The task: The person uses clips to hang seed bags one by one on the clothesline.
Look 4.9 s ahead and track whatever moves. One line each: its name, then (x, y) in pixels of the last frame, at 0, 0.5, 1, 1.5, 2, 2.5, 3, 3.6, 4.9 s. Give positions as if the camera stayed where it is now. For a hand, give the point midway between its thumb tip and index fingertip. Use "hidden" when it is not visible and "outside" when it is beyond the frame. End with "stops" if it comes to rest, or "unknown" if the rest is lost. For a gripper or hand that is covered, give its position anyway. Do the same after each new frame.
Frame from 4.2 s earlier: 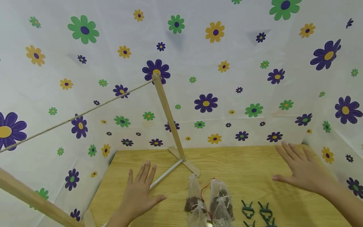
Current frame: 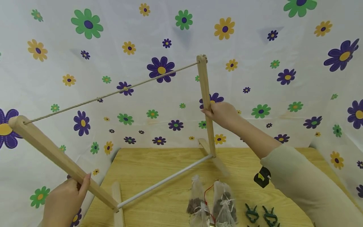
wooden clothesline rack: (167, 180) (183, 174) (203, 169) (224, 169) (227, 173) stops
left hand: (86, 178) (110, 163) (136, 149) (159, 142) (167, 142) (169, 143) (173, 161) (193, 177) (219, 206)
right hand: (200, 113) (225, 114) (254, 117) (286, 125) (286, 131) (286, 131) (284, 148) (267, 173) (238, 202)

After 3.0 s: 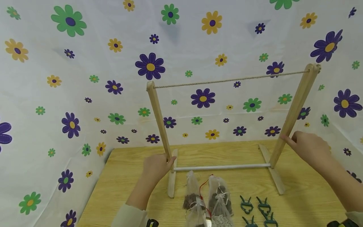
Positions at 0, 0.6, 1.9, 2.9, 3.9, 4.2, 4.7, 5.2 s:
mesh bag of pale seeds: (221, 213) (221, 213) (222, 216) (222, 218) (223, 221) (225, 221) (232, 210) (237, 187)
dark green plastic clip: (246, 206) (246, 206) (247, 207) hidden hidden hidden (245, 181) (251, 150)
left hand: (166, 159) (187, 173) (214, 200) (215, 203) (218, 202) (222, 203) (227, 196) (233, 174)
right hand: (274, 140) (259, 166) (232, 195) (228, 186) (234, 184) (236, 184) (232, 179) (235, 152)

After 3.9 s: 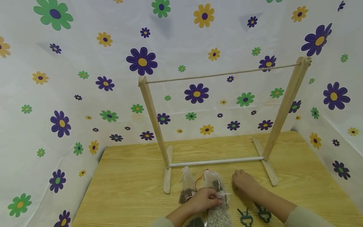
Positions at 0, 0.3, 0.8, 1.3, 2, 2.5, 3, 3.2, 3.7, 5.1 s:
mesh bag of pale seeds: (218, 214) (220, 214) (227, 203) (231, 181) (239, 159) (249, 139) (254, 120) (258, 117) (266, 107) (265, 107)
dark green plastic clip: hidden hidden (239, 175) (245, 144) (262, 114) (275, 92) (287, 68) (288, 61) (276, 71) (276, 80)
left hand: (213, 197) (217, 197) (222, 190) (227, 169) (236, 144) (245, 123) (249, 103) (252, 98) (260, 87) (251, 99)
right hand: (228, 178) (231, 178) (227, 173) (229, 147) (244, 119) (256, 96) (267, 68) (267, 59) (256, 68) (276, 76)

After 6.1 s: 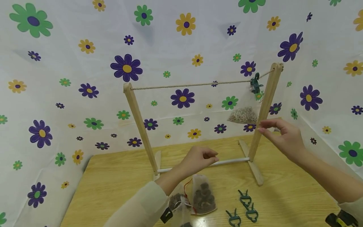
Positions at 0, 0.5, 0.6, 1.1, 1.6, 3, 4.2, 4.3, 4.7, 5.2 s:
dark green plastic clip: (245, 199) (245, 199) (245, 199) (245, 199) (245, 200) (239, 184) (235, 188) (234, 188) (232, 180) (231, 173)
left hand: (211, 154) (194, 172) (191, 174) (179, 188) (170, 210) (178, 215) (182, 213) stops
right hand: (249, 127) (234, 161) (230, 165) (232, 184) (230, 189) (227, 185) (223, 192) (221, 190) (219, 180) (217, 173)

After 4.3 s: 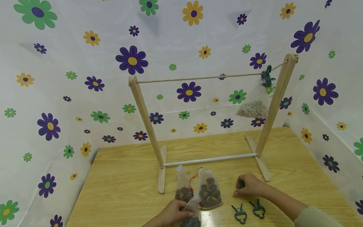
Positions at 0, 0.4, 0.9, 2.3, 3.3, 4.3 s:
mesh bag of small dark seeds: (192, 216) (192, 216) (194, 211) (200, 159) (221, 127) (226, 106)
dark green plastic clip: (240, 184) (239, 176) (238, 169) (242, 127) (250, 81) (237, 76)
left hand: (188, 207) (187, 205) (187, 205) (196, 153) (217, 120) (223, 95)
right hand: (227, 186) (225, 176) (224, 169) (226, 130) (229, 78) (218, 75)

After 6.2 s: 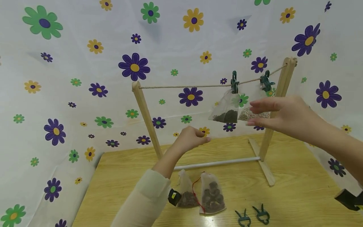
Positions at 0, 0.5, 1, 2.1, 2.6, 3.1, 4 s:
dark green plastic clip: (263, 215) (263, 215) (263, 215) (262, 218) (262, 218) (253, 198) (245, 179)
left hand: (201, 136) (196, 155) (196, 172) (201, 181) (202, 182) (201, 181) (204, 181)
right hand: (241, 115) (240, 149) (236, 185) (248, 207) (247, 205) (243, 198) (230, 179)

